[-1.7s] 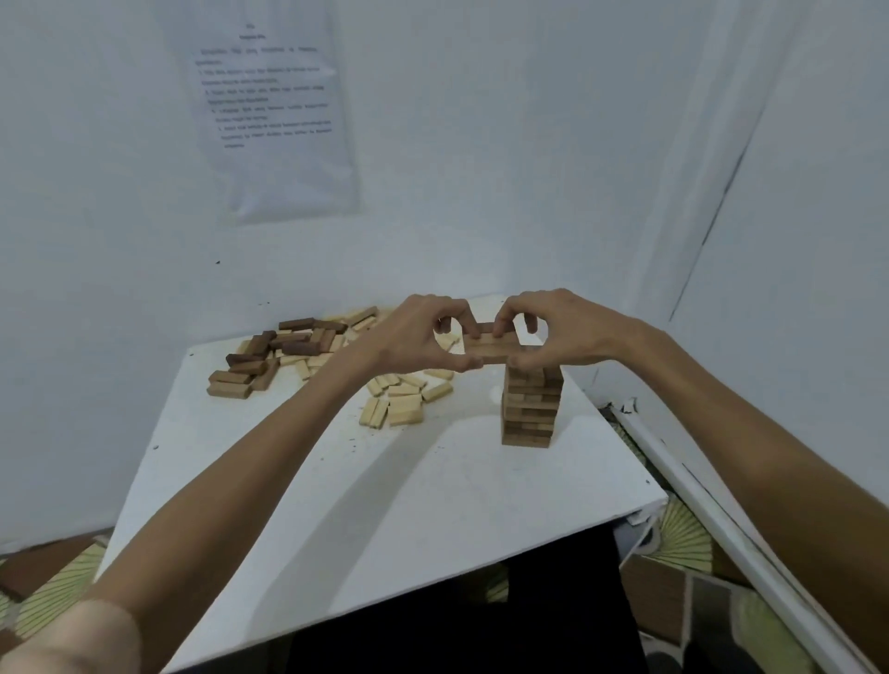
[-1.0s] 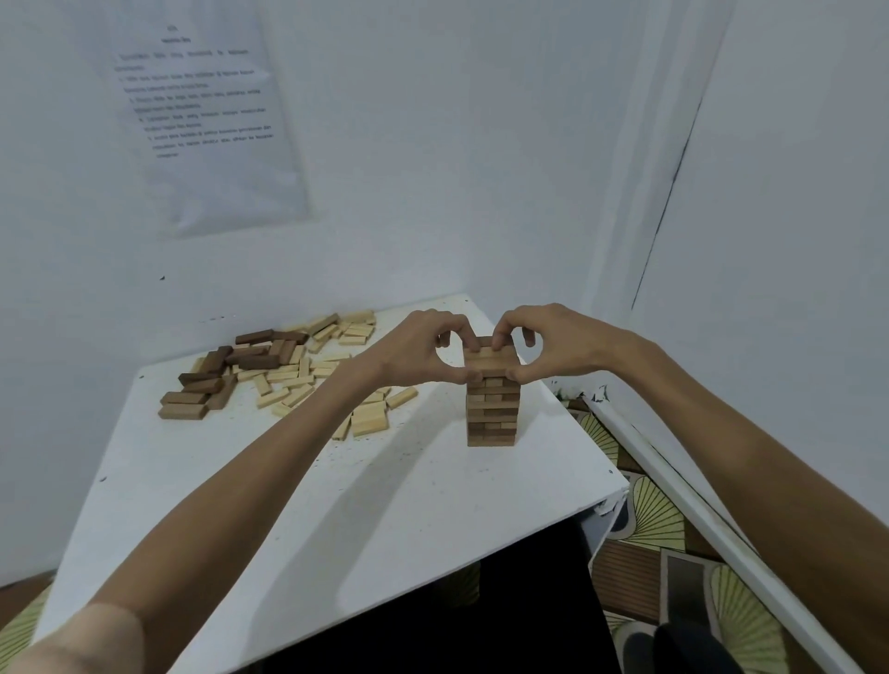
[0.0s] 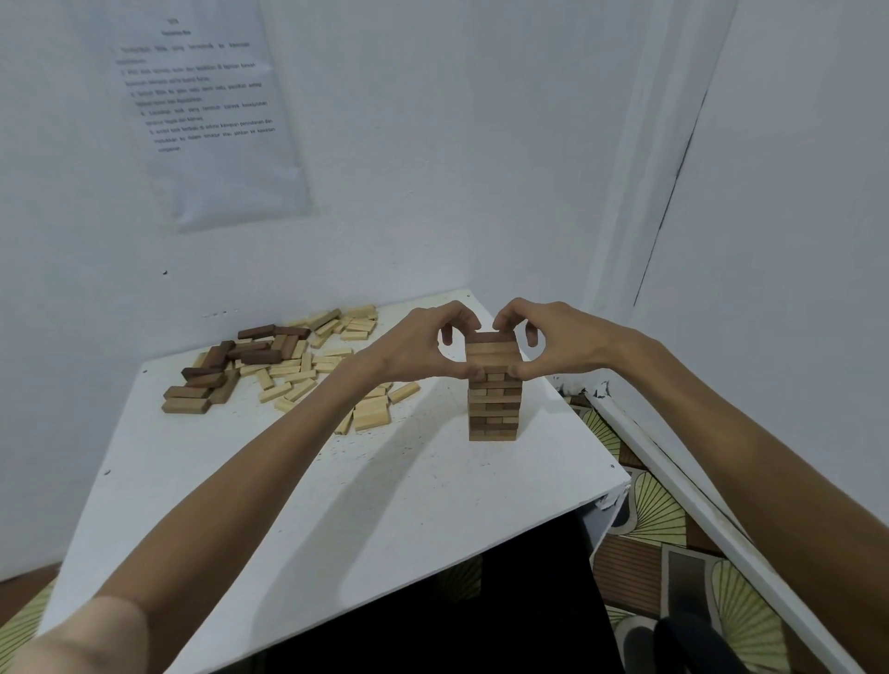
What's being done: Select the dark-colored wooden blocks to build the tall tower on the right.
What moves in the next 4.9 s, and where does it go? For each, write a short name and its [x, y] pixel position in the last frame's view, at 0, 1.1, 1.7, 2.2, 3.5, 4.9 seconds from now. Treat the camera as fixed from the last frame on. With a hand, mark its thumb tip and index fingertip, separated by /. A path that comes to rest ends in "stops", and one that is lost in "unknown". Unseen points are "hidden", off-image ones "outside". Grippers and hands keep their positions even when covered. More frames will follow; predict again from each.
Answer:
left hand: [480, 370]/[476, 333] [438, 309]/[450, 318] [462, 322]/[495, 338] [458, 319]/[483, 330] [473, 376]/[459, 331] [489, 393]/[481, 343]
right hand: [511, 371]/[497, 329] [539, 304]/[509, 316] [527, 313]/[499, 321] [532, 316]/[500, 322] [506, 367]/[501, 331] [533, 339]/[500, 330]

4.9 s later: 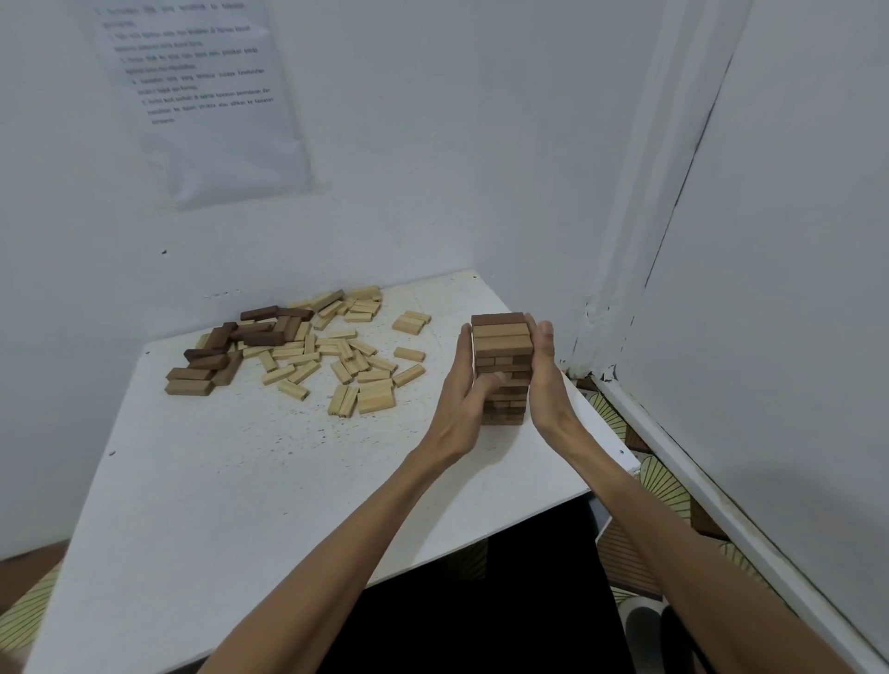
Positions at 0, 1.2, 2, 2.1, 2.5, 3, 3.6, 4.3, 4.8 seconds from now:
left hand: [497, 376]/[489, 325] [502, 384]/[481, 322] [484, 373]/[467, 316] [485, 373]/[468, 317] [485, 377]/[467, 320] [468, 336]/[458, 302] [321, 376]/[311, 344] [197, 389]/[197, 367] [212, 392]/[180, 367]
right hand: [543, 321]/[509, 312] [534, 325]/[501, 314] [516, 368]/[524, 315] [518, 367]/[524, 316] [514, 368]/[525, 315] [497, 331]/[504, 285] [353, 372]/[351, 332] [239, 381]/[236, 360] [214, 364]/[214, 354]

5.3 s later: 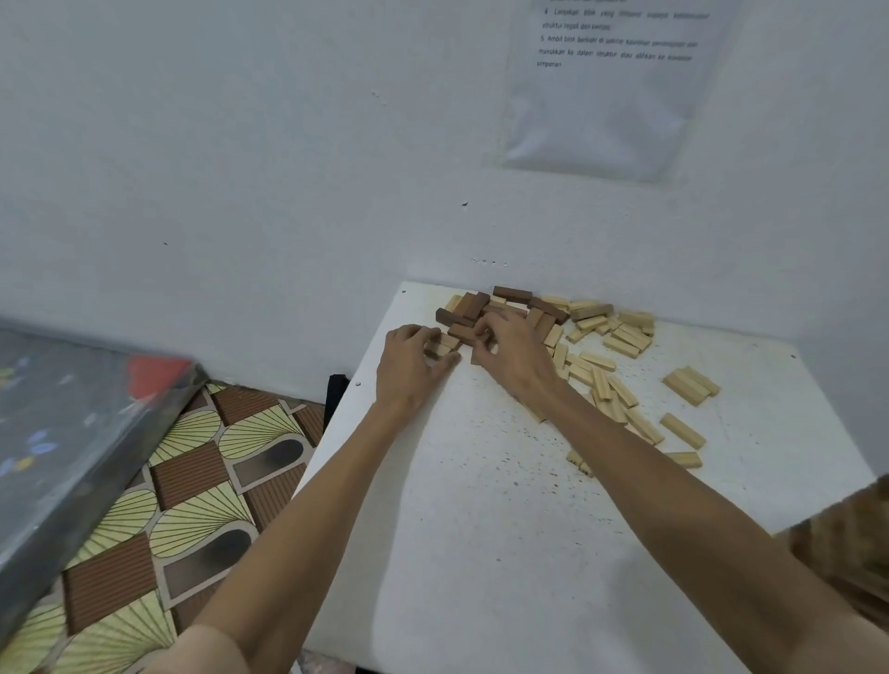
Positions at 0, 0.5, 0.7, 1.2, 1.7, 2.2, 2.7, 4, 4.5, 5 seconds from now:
pair of brown wooden blocks: [436, 347] [443, 349] [447, 363] [499, 493] [503, 511] [501, 513] [506, 508] [663, 446] outside outside
reddish-brown wooden block: [465, 335] [486, 349] [492, 364] [543, 488] [554, 511] [535, 520] [535, 510] [707, 454] outside outside
left hand: [457, 353]/[440, 334] [457, 353]/[442, 352] [463, 368]/[443, 358] [518, 521]/[504, 472] [479, 534]/[489, 472] [503, 553]/[492, 473] [505, 545]/[510, 467] [659, 479]/[672, 438] outside outside
right hand: [481, 344]/[479, 339] [503, 359]/[503, 354] [514, 375]/[510, 369] [571, 509]/[566, 485] [568, 555]/[567, 507] [550, 563]/[539, 519] [528, 554]/[525, 475] [694, 491]/[696, 440] outside outside

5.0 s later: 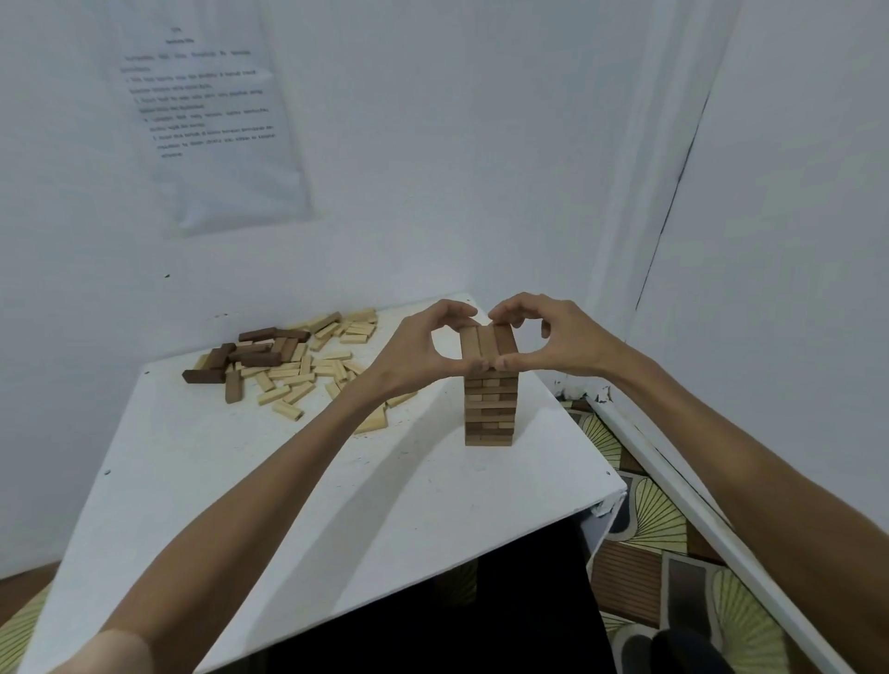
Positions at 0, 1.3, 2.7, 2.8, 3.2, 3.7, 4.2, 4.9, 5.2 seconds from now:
dark brown wooden block: [260, 360] [260, 360] [260, 360] [260, 360] [260, 360] [260, 360] [251, 360] [229, 371] [232, 376]
left hand: [483, 364]/[472, 315] [486, 367]/[473, 320] [367, 352]/[366, 330] [338, 360]/[337, 341] [228, 402]/[228, 387] [195, 394]/[205, 381] [194, 388]/[201, 376] [187, 390]/[194, 382] [187, 400]/[197, 388]
right hand: [500, 362]/[495, 317] [499, 362]/[494, 318] [391, 330]/[386, 317] [363, 344]/[360, 326] [276, 385]/[270, 361] [258, 371]/[256, 366] [262, 368]/[262, 355] [220, 379]/[233, 374] [232, 384]/[234, 368]

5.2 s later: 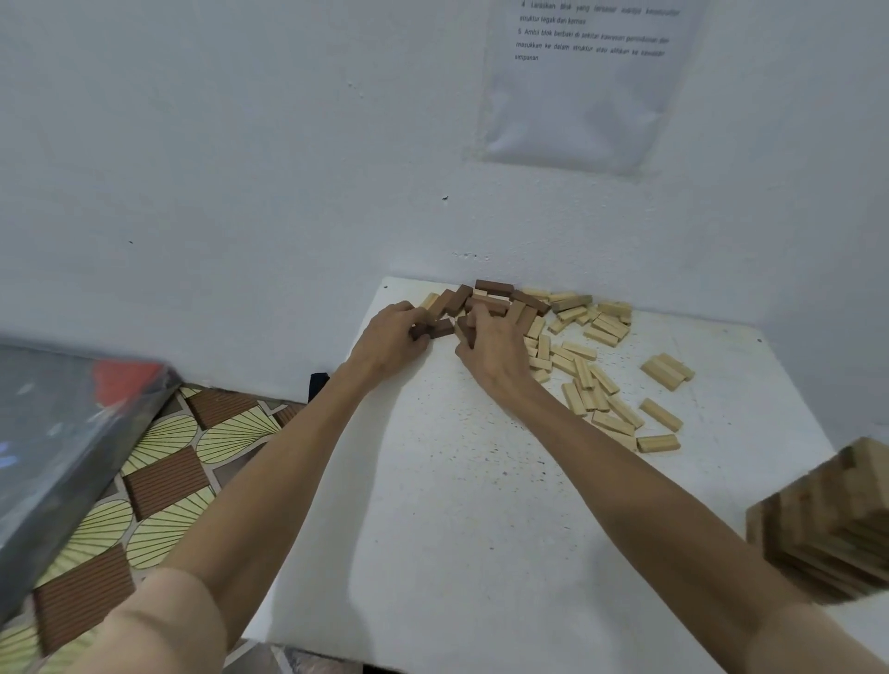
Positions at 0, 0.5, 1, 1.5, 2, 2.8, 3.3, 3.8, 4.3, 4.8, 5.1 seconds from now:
dark brown wooden block: [435, 329] [463, 399] [488, 476] [519, 474] [530, 491] [535, 483] [536, 487] [588, 450] [777, 405] outside outside
medium brown wooden block: [463, 335] [502, 424] [529, 509] [534, 510] [538, 509] [533, 499] [535, 504] [586, 467] [776, 425] outside outside
dark brown wooden block: [468, 329] [513, 415] [539, 496] [535, 533] [540, 526] [533, 517] [534, 522] [586, 487] [776, 447] outside outside
left hand: [421, 337]/[432, 327] [451, 414]/[459, 398] [475, 492]/[486, 480] [505, 480]/[518, 470] [536, 553]/[522, 456] [521, 535]/[516, 471] [521, 544]/[517, 503] [561, 497]/[565, 455] [741, 453]/[745, 408] [882, 480]/outside outside
right hand: [467, 339]/[473, 322] [506, 428]/[516, 415] [551, 515]/[553, 485] [552, 559]/[551, 540] [544, 547]/[569, 471] [545, 542]/[544, 476] [548, 538]/[542, 457] [615, 507]/[606, 467] [805, 473]/[796, 421] outside outside

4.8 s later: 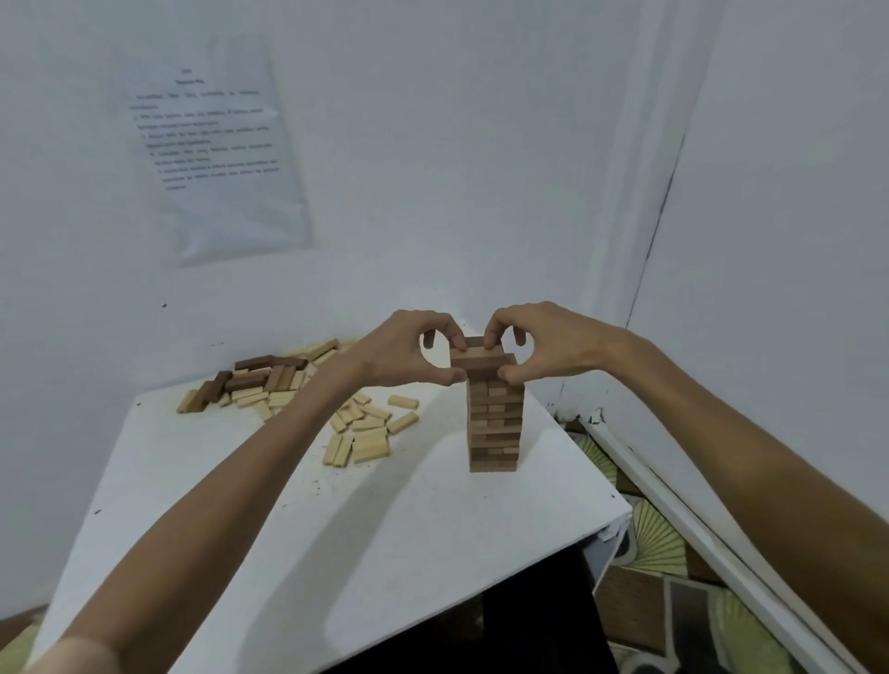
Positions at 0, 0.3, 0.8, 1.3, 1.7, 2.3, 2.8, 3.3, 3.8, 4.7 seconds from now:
dark brown wooden block: [475, 342] [488, 349] [490, 353] [492, 352] [490, 352] [490, 352] [490, 352] [490, 352] [490, 352] hidden
medium brown wooden block: [476, 353] [490, 359] [492, 362] [493, 363] [492, 363] [492, 363] [492, 363] [492, 363] [492, 363] hidden
dark brown wooden block: [478, 364] [491, 371] [493, 375] [495, 376] [495, 376] [495, 376] [495, 376] [495, 376] [495, 376] hidden
left hand: [462, 375]/[460, 348] [476, 380]/[474, 355] [478, 383]/[476, 358] [479, 383]/[477, 356] [479, 383]/[475, 343] [487, 375]/[474, 330] [403, 359]/[402, 341] [252, 405]/[254, 385] [208, 401]/[208, 392] [224, 396]/[204, 390]
right hand: [501, 374]/[488, 347] [513, 378]/[502, 351] [516, 382]/[503, 355] [517, 381]/[506, 355] [515, 383]/[497, 333] [508, 385]/[494, 327] [422, 360]/[415, 327] [309, 392]/[303, 367] [263, 394]/[259, 380] [258, 381]/[251, 373]

